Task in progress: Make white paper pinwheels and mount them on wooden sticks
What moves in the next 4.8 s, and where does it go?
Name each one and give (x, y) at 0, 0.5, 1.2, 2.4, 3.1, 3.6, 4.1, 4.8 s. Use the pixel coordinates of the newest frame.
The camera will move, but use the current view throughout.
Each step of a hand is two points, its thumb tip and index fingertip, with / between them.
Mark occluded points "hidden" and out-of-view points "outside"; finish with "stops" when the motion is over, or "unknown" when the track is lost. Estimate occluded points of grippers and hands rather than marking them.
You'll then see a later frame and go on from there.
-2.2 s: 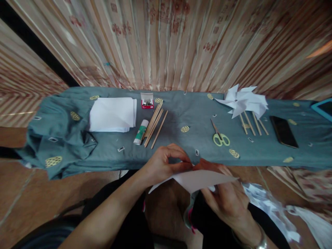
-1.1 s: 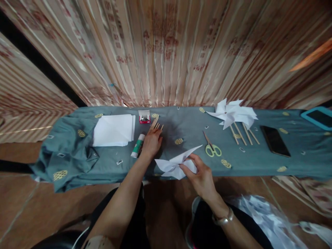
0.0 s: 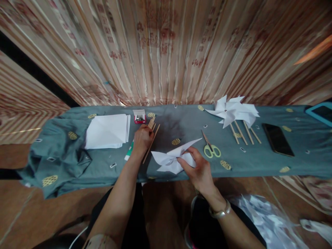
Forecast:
white paper pinwheel: (174, 160) (177, 162) (210, 214) (214, 236) (211, 236) (200, 192) (182, 170) (178, 162)
wooden stick: hidden (150, 127) (186, 179) (182, 197) (179, 198) (174, 190) hidden hidden
left hand: (152, 132)/(153, 133) (154, 132)/(156, 132) (189, 186)/(188, 178) (178, 196)/(185, 198) (176, 199)/(182, 200) (175, 192)/(179, 190) (174, 178)/(171, 181) (175, 175)/(175, 167)
right hand: (179, 159)/(181, 149) (183, 163)/(186, 153) (214, 209)/(222, 194) (204, 230)/(225, 208) unknown

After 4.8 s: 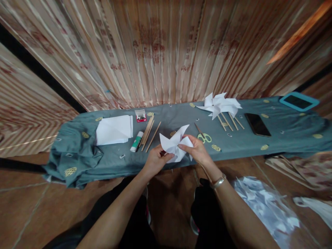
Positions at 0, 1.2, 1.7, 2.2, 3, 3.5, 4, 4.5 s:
white paper pinwheel: (176, 145) (179, 150) (174, 152) (172, 154) (172, 153) (180, 142) (192, 147) (172, 131)
wooden stick: hidden (160, 178) (163, 181) (165, 181) (170, 182) (168, 178) (173, 164) (165, 161)
left hand: (175, 155)/(174, 150) (175, 158)/(175, 161) (174, 161)/(173, 162) (172, 162)/(171, 161) (174, 166)/(175, 163) (177, 161)/(180, 160) (176, 166)/(182, 171) (172, 146)/(173, 149)
right hand: (178, 145)/(180, 139) (180, 149)/(181, 142) (177, 150)/(177, 142) (175, 152)/(173, 147) (175, 150)/(173, 146) (178, 146)/(180, 139) (186, 149)/(189, 142) (183, 134)/(194, 119)

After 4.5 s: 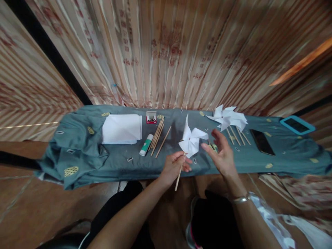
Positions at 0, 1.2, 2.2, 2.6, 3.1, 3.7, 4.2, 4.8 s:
white paper pinwheel: (190, 140) (195, 122) (202, 129) (202, 129) (205, 130) (199, 127) (202, 130) (201, 129)
wooden stick: (181, 171) (193, 147) (194, 151) (194, 150) (195, 152) (192, 149) stops
left hand: (190, 155)/(189, 158) (196, 150)/(192, 147) (196, 154)/(194, 151) (196, 154)/(194, 151) (198, 155)/(197, 152) (194, 152)/(192, 149) stops
right hand: (203, 144)/(213, 130) (207, 148)/(204, 146) (212, 143)/(208, 139) (209, 144)/(205, 141) (205, 146)/(201, 141) (218, 144)/(214, 145) (217, 145)/(218, 140) (211, 147)/(209, 143)

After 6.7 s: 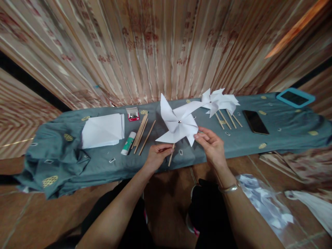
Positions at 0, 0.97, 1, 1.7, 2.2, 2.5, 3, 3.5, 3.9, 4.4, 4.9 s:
right hand: (194, 135)/(197, 129) (182, 139)/(183, 133) (182, 139)/(184, 133) (180, 141)/(181, 134) (176, 141)/(175, 137) (199, 133)/(199, 132) (200, 134)/(204, 127) (197, 135)/(200, 129) (190, 138)/(193, 132) (180, 142)/(183, 135) (173, 143)/(175, 138)

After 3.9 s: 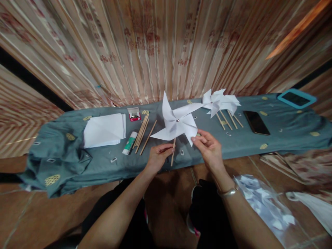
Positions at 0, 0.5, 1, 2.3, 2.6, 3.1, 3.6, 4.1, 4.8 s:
white paper pinwheel: (177, 121) (177, 120) (178, 121) (179, 121) (176, 120) (177, 120) (175, 119) (177, 119) (168, 111)
wooden stick: (174, 146) (174, 145) (174, 148) (174, 148) (174, 146) (174, 145) (174, 145) (175, 149) (173, 139)
left hand: (176, 149)/(174, 146) (176, 149)/(174, 145) (178, 149)/(176, 146) (176, 150)/(175, 146) (176, 149)/(174, 145) (177, 149)/(175, 145) (177, 148)/(175, 144) (179, 148)/(178, 145) (176, 141)/(174, 138)
right hand: (192, 138)/(195, 132) (182, 141)/(184, 135) (174, 143)/(176, 138) (196, 137)/(200, 129) (192, 140)/(194, 132) (184, 142)/(185, 135) (182, 141)/(183, 134) (177, 143)/(178, 138) (178, 146)/(179, 138)

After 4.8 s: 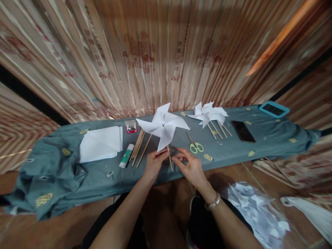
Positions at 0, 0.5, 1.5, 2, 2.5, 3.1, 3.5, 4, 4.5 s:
white paper pinwheel: (163, 125) (164, 123) (166, 124) (177, 122) (221, 88) (204, 112) (200, 115) (193, 119) (193, 119)
wooden stick: (169, 151) (169, 149) (173, 145) (177, 149) (213, 116) (208, 128) (206, 131) (201, 137) (201, 137)
left hand: (171, 153)/(170, 150) (172, 152)/(171, 149) (174, 156)/(174, 152) (174, 157)/(173, 153) (170, 157)/(170, 153) (170, 160)/(170, 157) (170, 162)/(170, 159) (161, 155)/(164, 157) (153, 151)/(156, 152)
right hand: (173, 158)/(175, 150) (169, 163)/(168, 163) (169, 165)/(169, 166) (172, 163)/(170, 162) (208, 129)/(207, 133) (209, 134)/(211, 135) (209, 133)/(211, 135) (164, 152)/(161, 154) (162, 150)/(160, 153)

